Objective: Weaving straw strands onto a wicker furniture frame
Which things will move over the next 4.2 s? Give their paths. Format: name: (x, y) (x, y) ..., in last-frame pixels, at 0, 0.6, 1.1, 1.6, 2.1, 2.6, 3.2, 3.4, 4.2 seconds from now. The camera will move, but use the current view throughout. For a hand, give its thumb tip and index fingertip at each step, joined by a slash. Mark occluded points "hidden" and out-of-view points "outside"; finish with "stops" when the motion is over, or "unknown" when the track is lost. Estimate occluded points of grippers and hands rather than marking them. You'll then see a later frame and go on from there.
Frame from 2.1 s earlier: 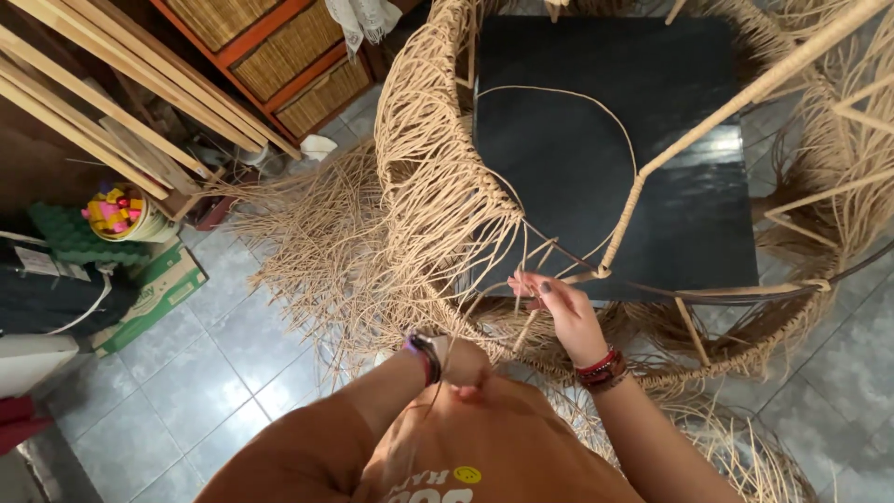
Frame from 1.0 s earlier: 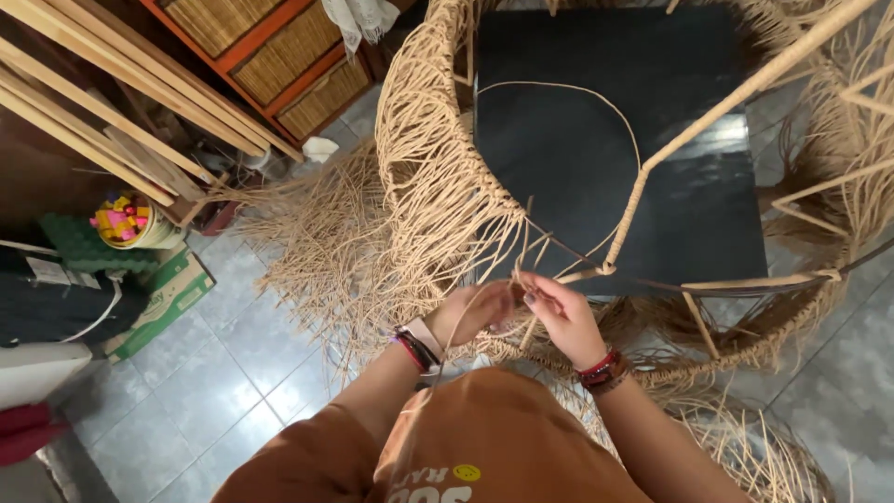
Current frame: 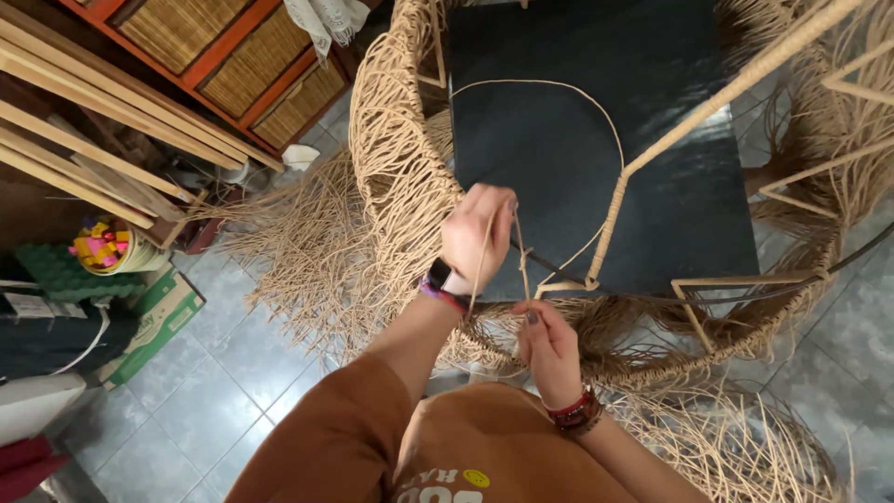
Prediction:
tan straw strand: (522, 263) (525, 270) (508, 273) (468, 266) hidden hidden hidden hidden hidden
left hand: (510, 206)/(517, 207) (487, 220)/(502, 222) (496, 301)/(510, 294) (441, 327)/(440, 293) (616, 496)/(646, 501) outside outside outside outside
right hand: (535, 316)/(515, 313) (522, 342)/(506, 344) (539, 280)/(538, 259) (521, 278)/(523, 246) outside/(623, 488) outside outside outside outside

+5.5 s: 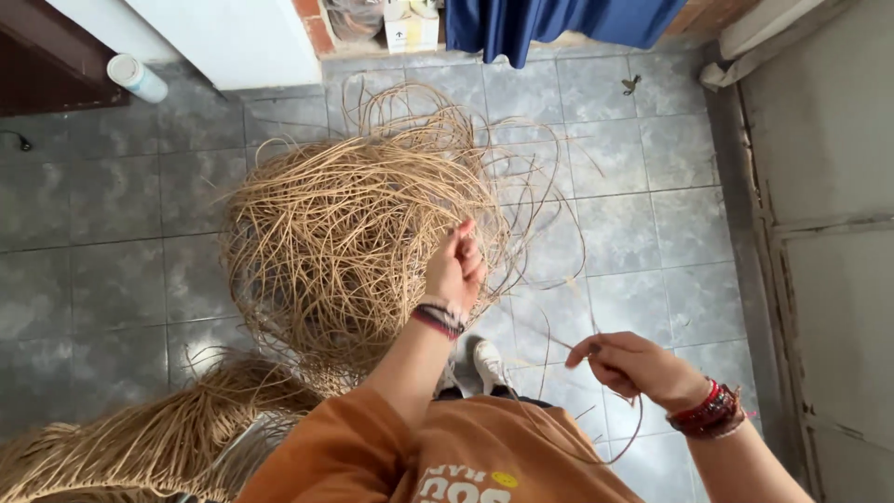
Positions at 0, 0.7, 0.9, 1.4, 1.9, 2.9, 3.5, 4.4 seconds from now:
tan straw strand: (562, 344) (528, 328) (544, 326) (526, 281) (538, 313) (516, 314) (469, 275) (511, 287)
left hand: (464, 234)/(477, 234) (465, 228)/(486, 232) (487, 240)/(506, 247) (470, 248)/(500, 262) (539, 383)/(554, 386) (505, 349)/(522, 356) (463, 269)/(463, 294) (394, 219)/(421, 214)
right hand: (591, 346)/(568, 354) (560, 341)/(557, 357) (571, 307)/(551, 314) (531, 302)/(530, 327) (508, 257)/(498, 265) (498, 249)/(490, 253) (491, 282)/(481, 269) (521, 303)/(523, 322)

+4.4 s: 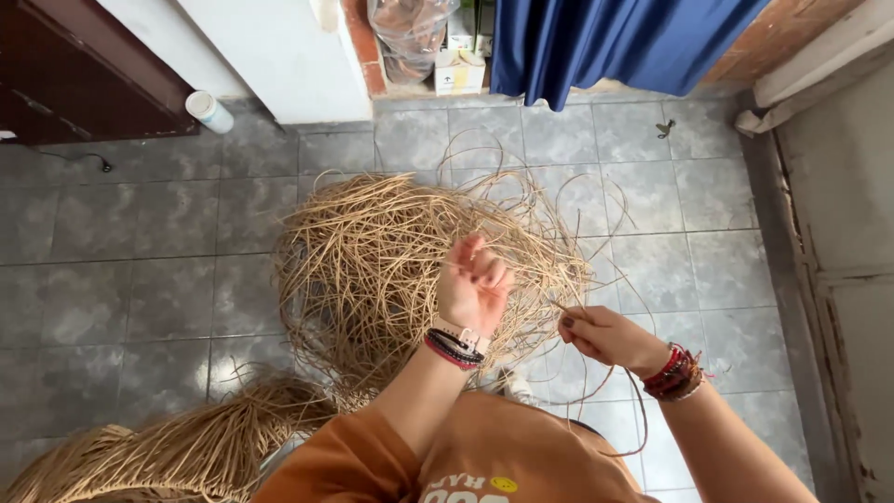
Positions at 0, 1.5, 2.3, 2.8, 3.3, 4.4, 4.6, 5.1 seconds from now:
tan straw strand: (559, 307) outside outside outside outside outside outside outside
left hand: (452, 240)/(478, 235) outside outside outside outside outside outside outside
right hand: (565, 325)/(568, 343) (635, 389)/(638, 389) outside outside outside outside outside outside

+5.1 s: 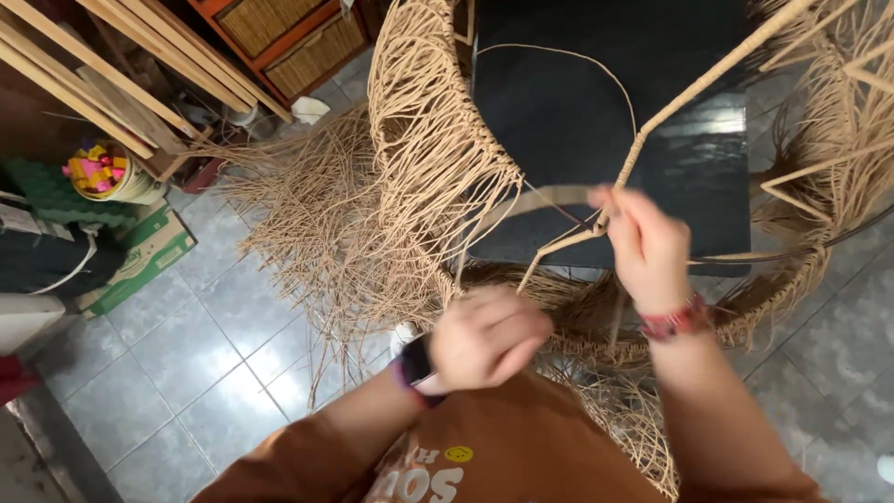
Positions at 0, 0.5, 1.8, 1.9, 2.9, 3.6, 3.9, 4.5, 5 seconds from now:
tan straw strand: (538, 198) (552, 221) (544, 247) (539, 254) (526, 253) (519, 263) (520, 257) (519, 264) (523, 256)
left hand: (525, 336)/(534, 318) (545, 245)/(537, 250) (524, 295)/(520, 303) (522, 291)/(535, 285) (517, 306)/(523, 314) (504, 346)/(503, 356) (497, 355)/(502, 362) (512, 315)/(526, 315) (489, 357)/(487, 358)
right hand: (612, 212)/(598, 205) (570, 253)/(575, 218) (560, 269)/(551, 261) (556, 264)/(552, 260) (529, 255)/(526, 246) (530, 261)/(518, 248) (526, 261)/(514, 252) (526, 266)/(512, 256) (532, 268)/(519, 259)

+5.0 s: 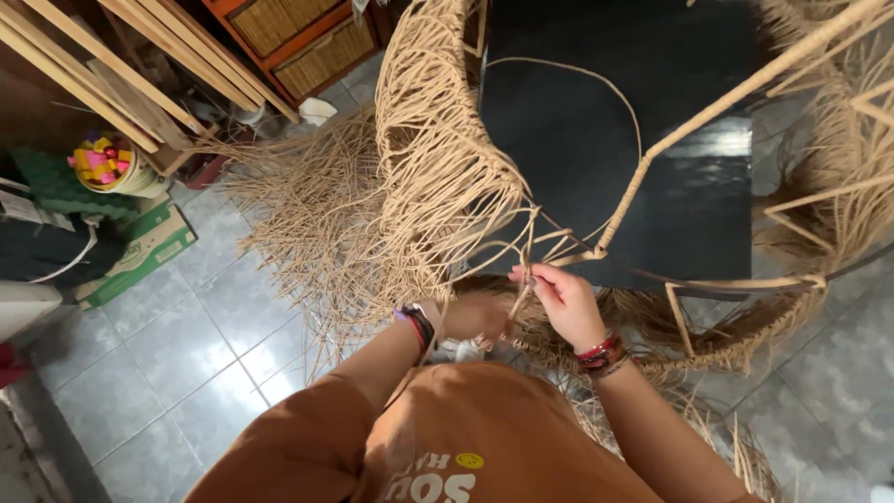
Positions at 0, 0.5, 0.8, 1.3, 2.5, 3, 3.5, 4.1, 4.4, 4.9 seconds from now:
tan straw strand: (524, 268) (526, 262) (525, 265) (535, 259) (552, 234) (538, 255) (477, 228) hidden hidden hidden
left hand: (485, 368)/(483, 368) (517, 304)/(519, 314) (504, 312)/(519, 311) (535, 245)/(543, 246) (539, 141)/(549, 149) (530, 287)/(539, 279) (423, 242)/(420, 246) (412, 290)/(405, 284) outside outside
right hand: (532, 282)/(519, 272) (532, 278)/(520, 270) (531, 280)/(522, 271) (536, 283)/(522, 281) (552, 306)/(535, 310) (558, 270)/(559, 259) (534, 223)/(541, 212) (547, 419)/(563, 395) outside outside

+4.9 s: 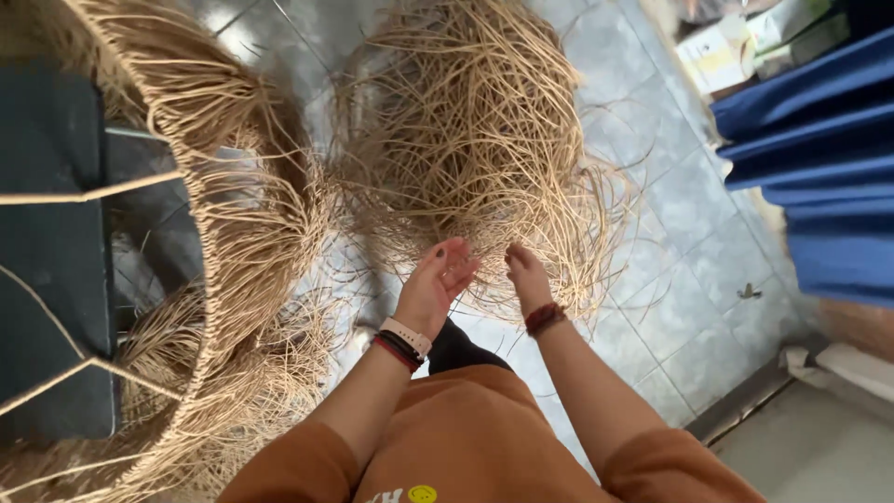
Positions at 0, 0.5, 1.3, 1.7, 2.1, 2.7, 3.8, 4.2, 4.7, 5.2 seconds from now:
tan straw strand: hidden hidden hidden (539, 316) (603, 385) (616, 399) (655, 410) (665, 427) (670, 370) (651, 401)
left hand: (443, 252)/(458, 240) (440, 272)/(456, 271) (480, 293)/(490, 301) (520, 299)/(538, 337) (618, 383)/(612, 399) (636, 366)/(637, 392) (690, 255)/(701, 273) (654, 448)/(631, 455) (600, 364)/(598, 386) (680, 468)/(640, 486)
right hand: (504, 264)/(505, 246) (510, 201)/(501, 198) (521, 302)/(512, 304) (543, 326)/(526, 331) (626, 389)/(581, 365) (627, 403)/(608, 400) outside/(636, 500) (694, 369)/(652, 356) (663, 367)/(652, 378) (644, 334)/(620, 330)

